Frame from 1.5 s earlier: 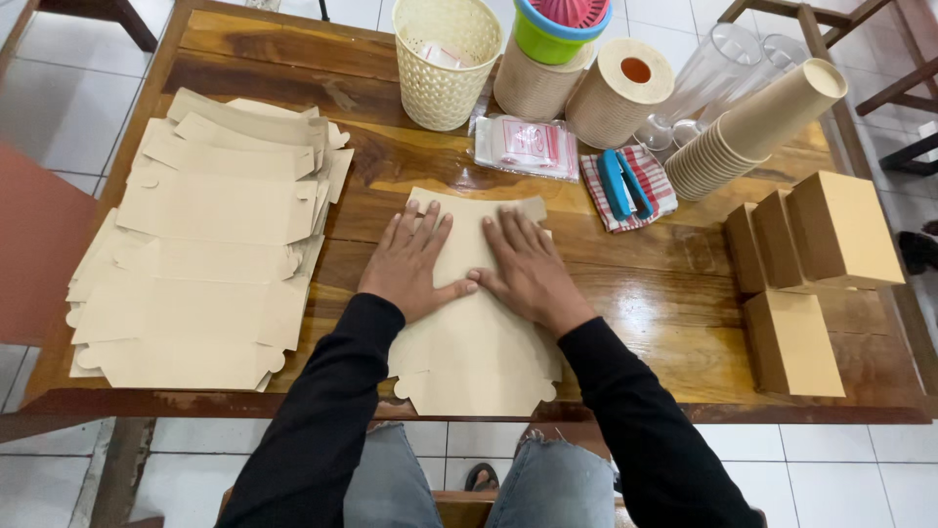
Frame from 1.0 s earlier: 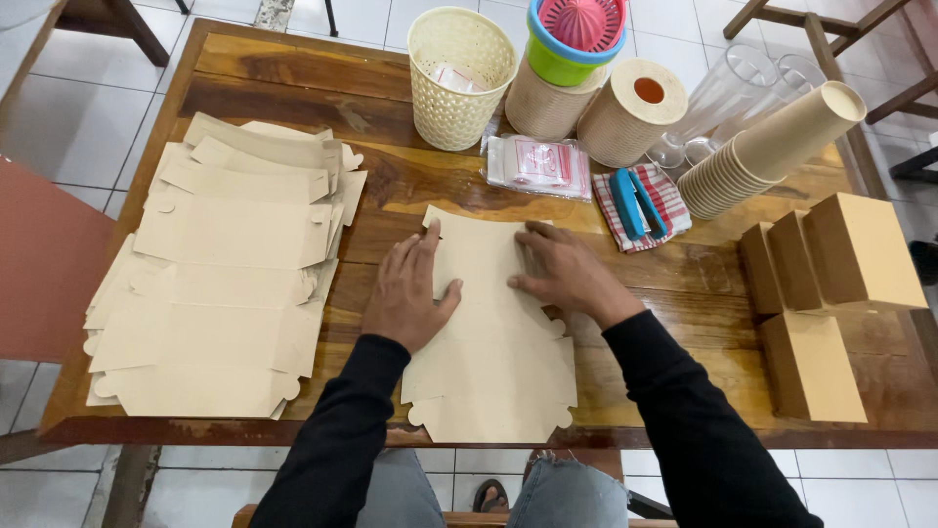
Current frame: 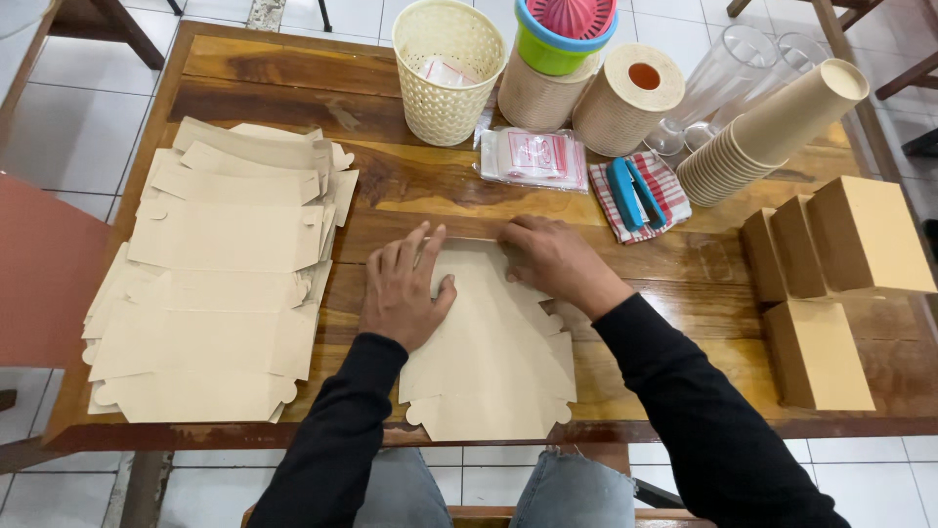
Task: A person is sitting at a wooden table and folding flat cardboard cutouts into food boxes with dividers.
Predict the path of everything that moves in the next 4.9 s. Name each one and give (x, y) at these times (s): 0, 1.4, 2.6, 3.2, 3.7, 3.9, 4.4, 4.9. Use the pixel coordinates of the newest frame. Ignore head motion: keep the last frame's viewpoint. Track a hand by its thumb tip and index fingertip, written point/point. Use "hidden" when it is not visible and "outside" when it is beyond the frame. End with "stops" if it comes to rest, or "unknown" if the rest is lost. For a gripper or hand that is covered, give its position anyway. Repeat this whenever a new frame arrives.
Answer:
flat kraft cardboard box cutout: (485, 334) (508, 335) (507, 336) (509, 335) (515, 337) (517, 337) (510, 331) (510, 321)
left hand: (447, 279)/(442, 228) (490, 289)/(499, 250) (494, 288)/(488, 241) (492, 288)/(472, 238) (495, 290)/(459, 236) (493, 292)/(454, 224) (493, 292)/(428, 221) (509, 375)/(511, 329)
right hand: (513, 278)/(500, 241) (503, 241)/(537, 250) (505, 232)/(526, 236) (537, 240)/(561, 245) (553, 241)/(574, 247) (554, 241)/(574, 243) (521, 239)/(516, 220) (512, 244)/(511, 222)

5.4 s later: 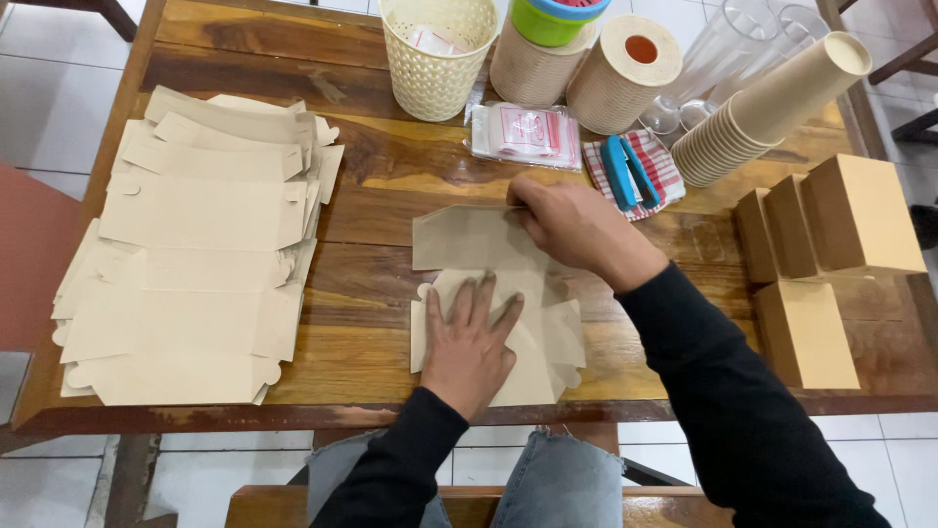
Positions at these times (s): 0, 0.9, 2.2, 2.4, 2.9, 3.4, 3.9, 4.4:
flat kraft cardboard box cutout: (495, 301) (497, 327) stops
left hand: (503, 348)/(519, 301) (512, 339)/(531, 308) (456, 290)/(461, 281) (454, 295)/(458, 283) (467, 326)/(466, 280) (468, 327)/(462, 272) (466, 328)/(447, 271) (467, 326)/(456, 268)
right hand: (519, 218)/(519, 210) (529, 304)/(527, 289) (511, 354)/(498, 329) (505, 359)/(497, 337) (492, 316)/(495, 309) (472, 271)/(493, 270) (528, 269)/(555, 266) (514, 273)/(534, 267)

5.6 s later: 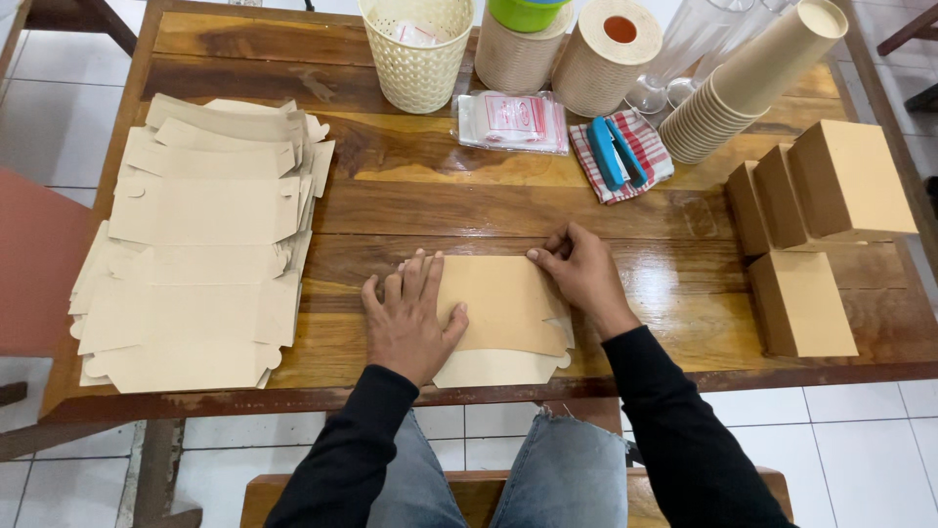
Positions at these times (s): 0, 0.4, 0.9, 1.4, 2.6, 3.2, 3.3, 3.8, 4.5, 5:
flat kraft cardboard box cutout: (490, 315) (483, 314) (475, 309) (488, 283) (485, 298) (486, 305) stops
left hand: (458, 310)/(436, 257) (433, 290)/(403, 235) (390, 307)/(367, 238) (482, 370)/(479, 332) (390, 290)/(383, 259) (478, 289)/(463, 255) (477, 292)/(462, 256) (474, 293)/(457, 249) (473, 298)/(444, 243) (475, 301)/(444, 243)
right hand: (533, 256)/(550, 250) (497, 388)/(492, 290) (513, 290)/(498, 250) (500, 222)/(497, 194) (553, 344)/(513, 317) (493, 332)/(495, 310) (493, 281)/(494, 273) (472, 243)/(490, 235) (519, 247)/(539, 242) (512, 244)/(532, 237)

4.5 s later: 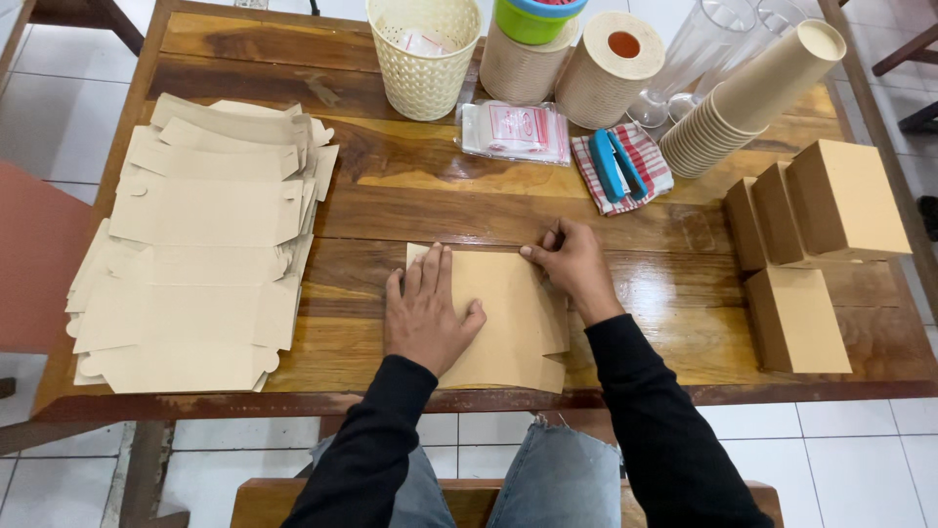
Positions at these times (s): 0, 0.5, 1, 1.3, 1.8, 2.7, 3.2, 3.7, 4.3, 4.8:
flat kraft cardboard box cutout: (490, 317) (488, 319) (485, 319) (483, 317) (471, 274) (478, 257) (481, 283) (502, 353) (503, 388) (507, 388)
left hand: (474, 307)/(446, 251) (475, 311)/(447, 252) (428, 278)/(416, 228) (403, 276)/(418, 238) (402, 278)/(384, 217) (460, 339)/(469, 332) (545, 399)/(525, 322) (549, 402)/(519, 327) (402, 363)/(409, 353) (463, 330)/(458, 311)
right hand: (520, 257)/(540, 253) (514, 254)/(534, 248) (512, 291)/(524, 274) (496, 395)/(478, 301) (508, 267)/(501, 249) (526, 177)/(516, 178) (547, 253)/(533, 262) (554, 408)/(543, 380) (571, 454)/(540, 438) (527, 495)/(523, 432)

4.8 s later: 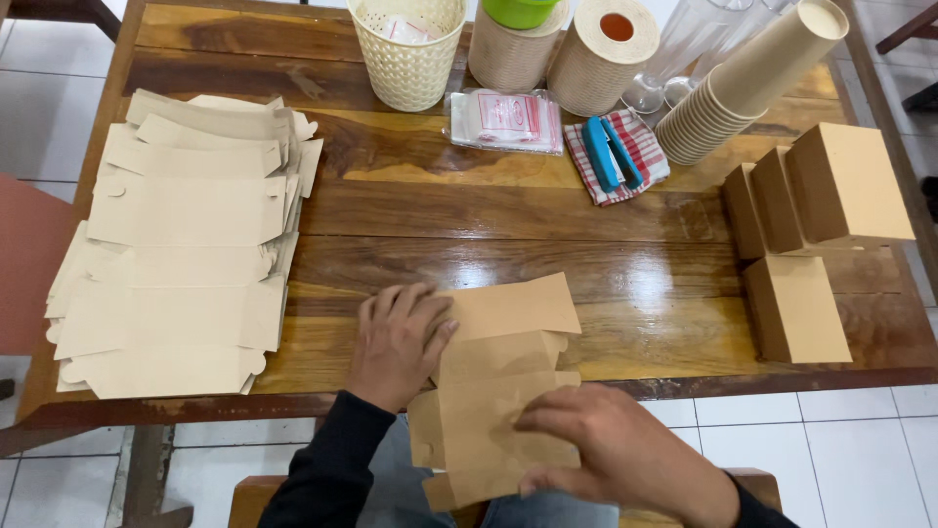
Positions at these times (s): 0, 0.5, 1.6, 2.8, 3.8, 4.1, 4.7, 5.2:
flat kraft cardboard box cutout: (498, 384) (488, 381) (497, 377) (491, 370) (492, 219) (480, 247) (476, 270) (490, 281)
left hand: (453, 325)/(448, 306) (463, 322)/(461, 299) (455, 288)/(456, 290) (433, 278)/(449, 268) (446, 306)/(431, 270) (446, 321)/(429, 320) (400, 271)/(397, 265) (396, 270)/(392, 261)
right hand: (518, 495)/(515, 429) (484, 330)/(477, 306) (470, 283)/(476, 288) (582, 430)/(561, 400) (559, 193)/(572, 184) (521, 171)/(533, 150) (444, 283)/(470, 241) (510, 351)/(482, 286)

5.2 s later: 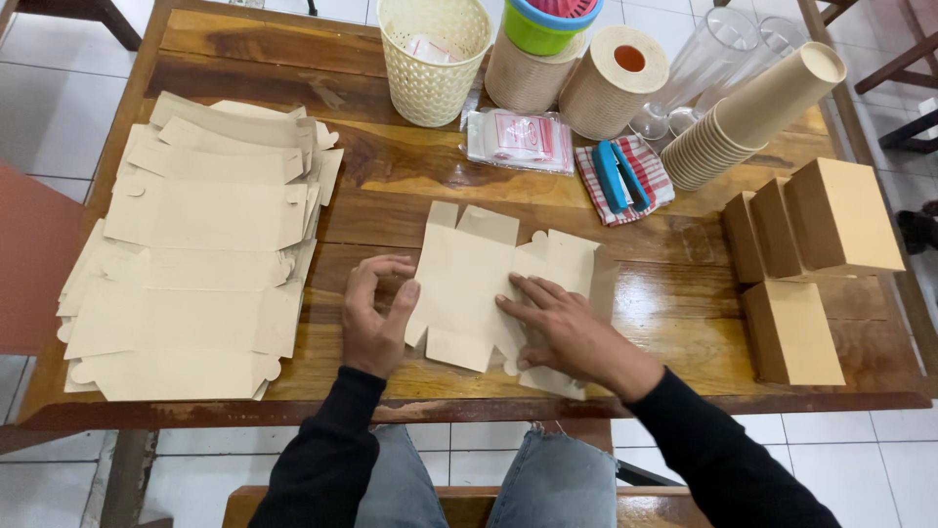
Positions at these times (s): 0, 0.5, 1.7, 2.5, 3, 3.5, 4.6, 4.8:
flat kraft cardboard box cutout: (506, 296) (520, 314) (532, 313) (533, 313) (532, 312) (531, 314) (519, 316) (520, 316)
left hand: (417, 283)/(412, 273) (436, 296)/(427, 233) (459, 293)/(453, 273) (442, 284)/(426, 221) (444, 285)/(421, 225) (461, 298)/(427, 234) (454, 300)/(462, 272) (450, 302)/(467, 269)
right hand: (522, 366)/(495, 300) (577, 370)/(523, 321) (580, 370)/(523, 321) (468, 266)/(484, 269) (442, 263)/(471, 264) (449, 265)/(471, 264) (497, 298)/(487, 288) (491, 291)/(485, 287)

